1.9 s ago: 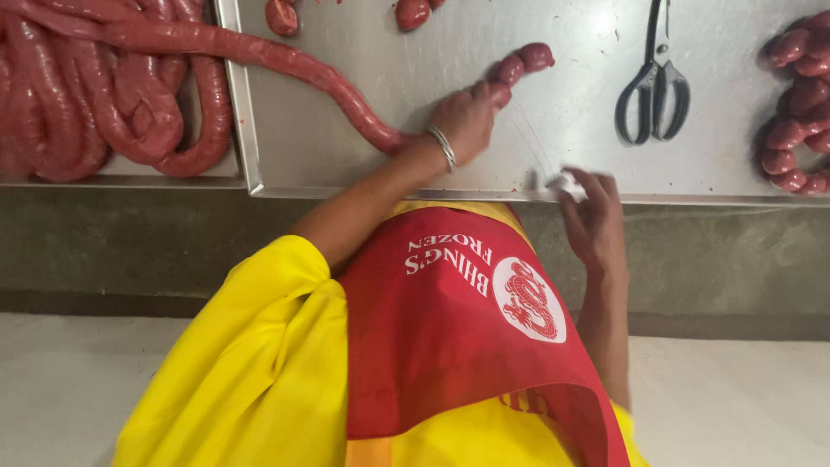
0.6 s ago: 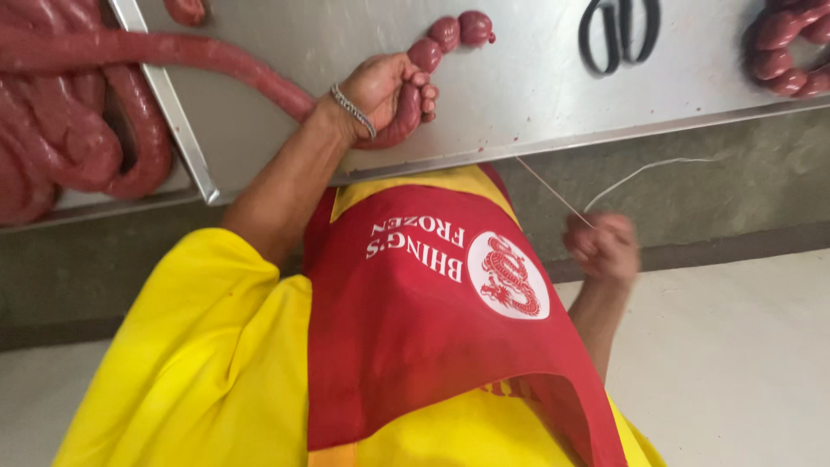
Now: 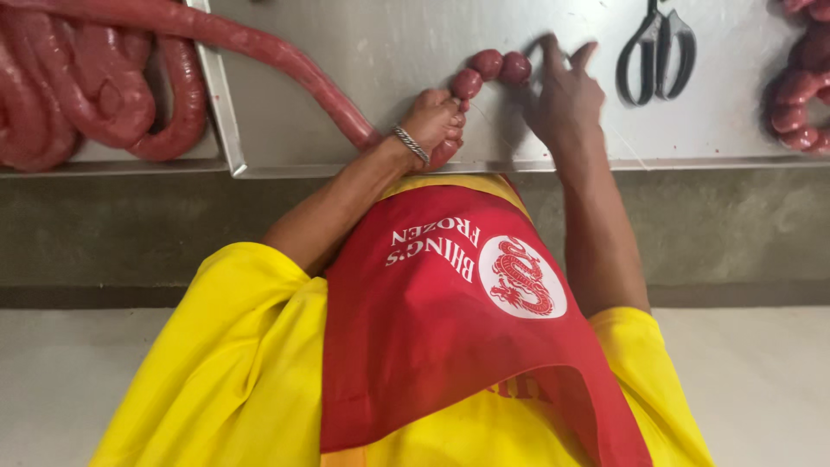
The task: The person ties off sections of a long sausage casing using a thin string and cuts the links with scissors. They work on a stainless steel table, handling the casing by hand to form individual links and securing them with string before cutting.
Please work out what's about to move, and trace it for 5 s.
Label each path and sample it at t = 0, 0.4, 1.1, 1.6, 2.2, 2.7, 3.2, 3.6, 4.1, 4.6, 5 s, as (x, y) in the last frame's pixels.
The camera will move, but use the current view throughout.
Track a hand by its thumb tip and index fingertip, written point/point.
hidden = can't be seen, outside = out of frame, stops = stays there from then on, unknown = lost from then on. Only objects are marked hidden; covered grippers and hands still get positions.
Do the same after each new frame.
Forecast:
long sausage casing with tied end links: (344, 114) (337, 97) (318, 102) (351, 79) (350, 67) (361, 64) (359, 87) (358, 98) (360, 91) (366, 103) (369, 102)
thin white string: (620, 140) (607, 169) (591, 208) hidden hidden hidden hidden (537, 151) (526, 137) (516, 123) hidden
chain of round sausage links: hidden hidden hidden hidden outside outside outside outside (580, 30) (548, 20) (548, 20)
left hand: (463, 102)/(465, 109) (453, 77)/(457, 83) (448, 70)/(456, 78) (471, 68)/(486, 82) (468, 74)/(483, 84) (475, 73)/(490, 80) (474, 79)/(488, 90) (462, 67)/(496, 91) (476, 96)/(494, 105) (475, 98)/(486, 106) (459, 91)/(465, 98)
right hand: (534, 102)/(543, 47) (541, 158)/(541, 121) (612, 224)/(605, 228) outside outside outside outside (597, 5)/outside (489, 123)/(489, 117) (516, 152)/(509, 153) (486, 111)/(497, 75)

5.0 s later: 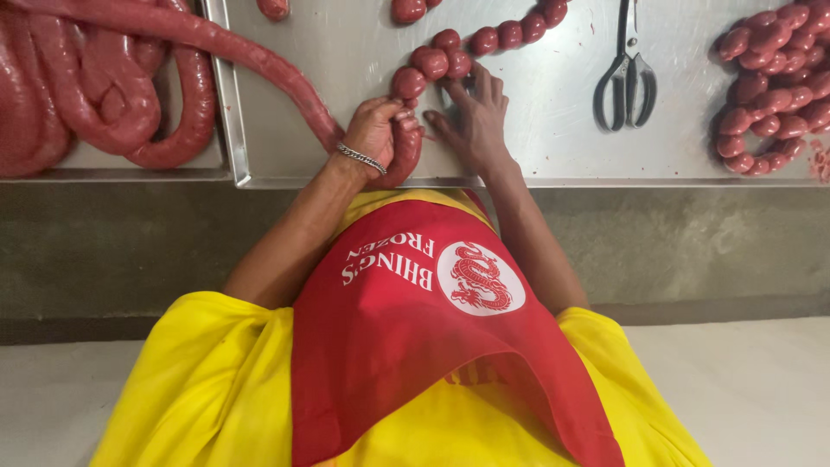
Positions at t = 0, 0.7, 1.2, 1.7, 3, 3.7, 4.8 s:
long sausage casing with tied end links: (311, 109) (298, 111) (290, 120) (297, 111) (293, 131) (302, 135) (279, 139)
thin white string: hidden hidden hidden hidden (413, 129) hidden (516, 170)
left hand: (404, 100)/(410, 107) (396, 103)/(397, 104) (387, 103)/(386, 105) (387, 97)/(385, 97) (391, 92)/(394, 96) (397, 85)/(405, 96) (397, 100)/(397, 106)
right hand: (430, 121)/(439, 86) (613, 126)/(605, 132) (575, 41)/outside (475, 61)/(446, 9) (397, 76)/(398, 70) (341, 87)/(338, 85) (602, 202)/(621, 186)

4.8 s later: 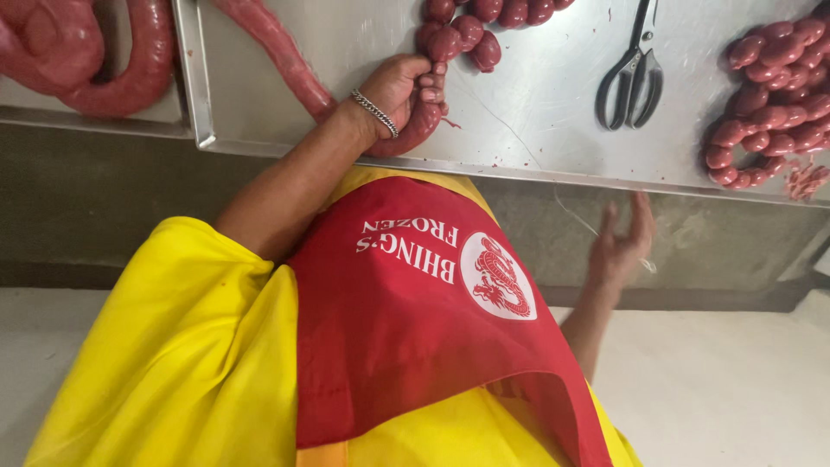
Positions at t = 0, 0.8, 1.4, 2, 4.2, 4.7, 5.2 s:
long sausage casing with tied end links: (301, 78) (308, 73) (311, 70) (302, 65) (300, 74) (312, 64) (301, 69)
thin white string: (534, 162) (535, 192) (544, 205) (606, 215) (610, 219) (587, 110) (608, 194)
left hand: (439, 62)/(439, 68) (432, 59)/(432, 64) (428, 47)/(429, 53) (422, 41)/(424, 50) (434, 37)/(435, 51) (442, 37)/(445, 48) (437, 36)/(438, 45)
right hand: (615, 208)/(636, 195) (566, 215)/(554, 214) (570, 239)/(565, 244) (664, 219)/(661, 213) (687, 239)/(698, 234) (672, 170)/(667, 165) (557, 219)/(550, 226)

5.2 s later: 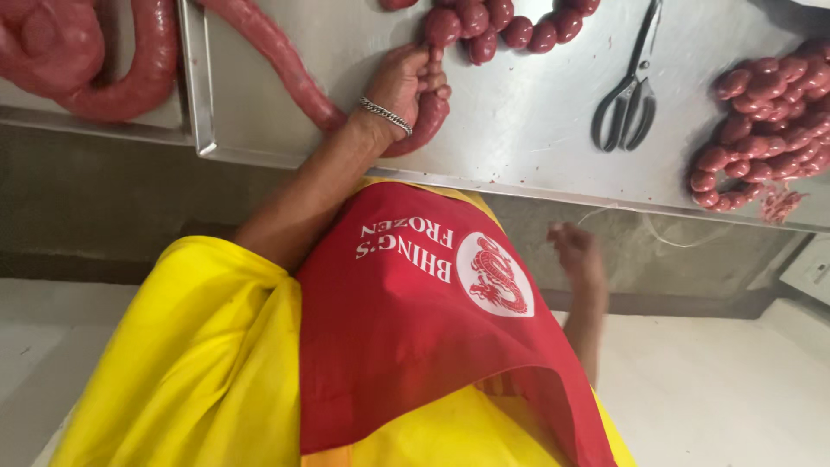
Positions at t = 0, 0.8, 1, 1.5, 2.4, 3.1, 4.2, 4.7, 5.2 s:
long sausage casing with tied end links: (298, 83) (312, 83) (316, 87) (308, 87) (306, 91) (312, 80) (300, 82) (300, 85) (302, 90)
thin white string: (599, 211) (518, 74) (469, 83) (599, 216) hidden (532, 206) (520, 63) (476, 108) (497, 95)
left hand: (436, 55)/(436, 64) (423, 62)/(428, 72) (427, 61)/(432, 73) (424, 65)/(431, 78) (428, 59)/(434, 70) (437, 62)/(441, 74) (412, 55)/(417, 66) (422, 69)/(426, 78) (414, 57)/(423, 74)
right hand: (550, 234)/(543, 241) (551, 42)/outside (472, 83)/outside (530, 138)/(539, 113) (449, 130)/(478, 86) (556, 226)/(549, 226) (565, 11)/outside (447, 59)/outside (517, 110)/(565, 34)

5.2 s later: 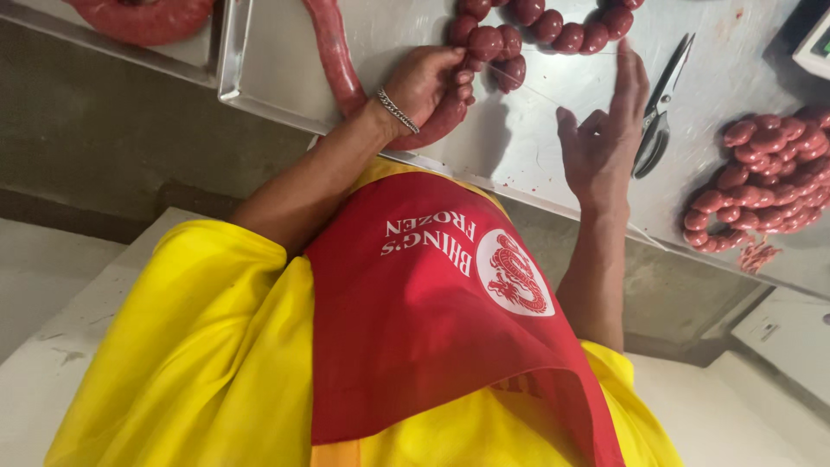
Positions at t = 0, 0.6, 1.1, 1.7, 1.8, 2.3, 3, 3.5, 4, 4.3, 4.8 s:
thin white string: (545, 99) (531, 175) (520, 143) (591, 187) (590, 186) (591, 180) (585, 178) (590, 176) (589, 179) (555, 156) (540, 146)
left hand: (459, 50)/(467, 68) (490, 65)/(497, 75) (473, 70)/(497, 58) (477, 71)/(489, 70) (476, 71)/(488, 73) (489, 88)/(502, 70) (479, 99)/(504, 58) (483, 91)/(501, 56) (493, 43)/(505, 57) (492, 41)/(510, 55) (494, 42)/(513, 60)
right hand: (564, 115)/(627, 42) (496, 202)/(454, 170) (527, 208)/(525, 192) (480, 106)/(484, 103) (492, 111)/(493, 109) (498, 114)/(498, 114) (485, 150)/(492, 120) (509, 149)/(501, 141) (487, 185)/(485, 157) (622, 196)/(617, 185) (618, 129)/(625, 117)

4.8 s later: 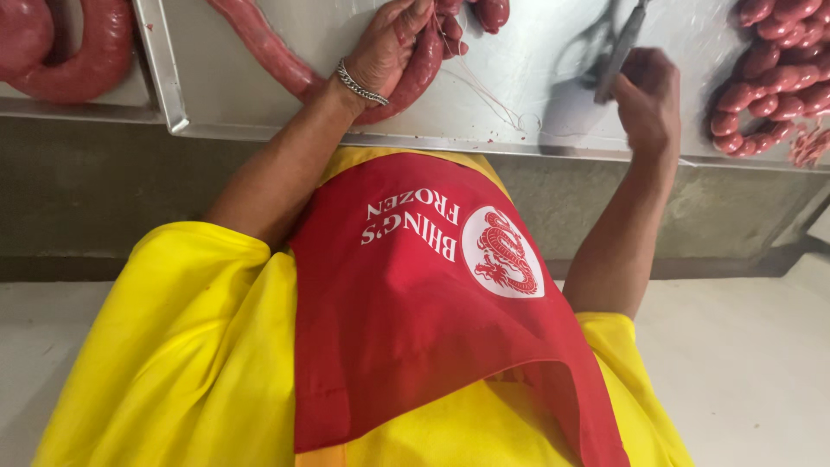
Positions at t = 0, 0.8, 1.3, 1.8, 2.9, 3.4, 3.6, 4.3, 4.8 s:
long sausage casing with tied end links: (279, 62) (287, 59) (282, 59) (274, 56) outside (268, 35) (234, 31) (207, 10) (241, 17)
thin white string: (499, 110) (597, 142) (584, 139) (520, 127) (471, 106) (649, 192) (617, 181) (456, 126) (479, 125)
black-handled scissors: (625, 42) (486, 65) (472, 64) (646, 71) (660, 93) stops
left hand: (419, 4)/(452, 19) (432, 15)/(471, 20) (430, 18)/(462, 19) (438, 43)/(462, 28) (417, 68)/(433, 24) (425, 99)/(443, 48) (404, 92)/(422, 39) (370, 6)/(390, 10) (393, 22)/(425, 16)
right hand: (608, 70)/(615, 55) (466, 110)/(507, 78) (450, 106)/(496, 97) (621, 94)/(637, 104) (548, 107)/(547, 99) (429, 103)/(425, 70) (445, 100)/(442, 81) unknown

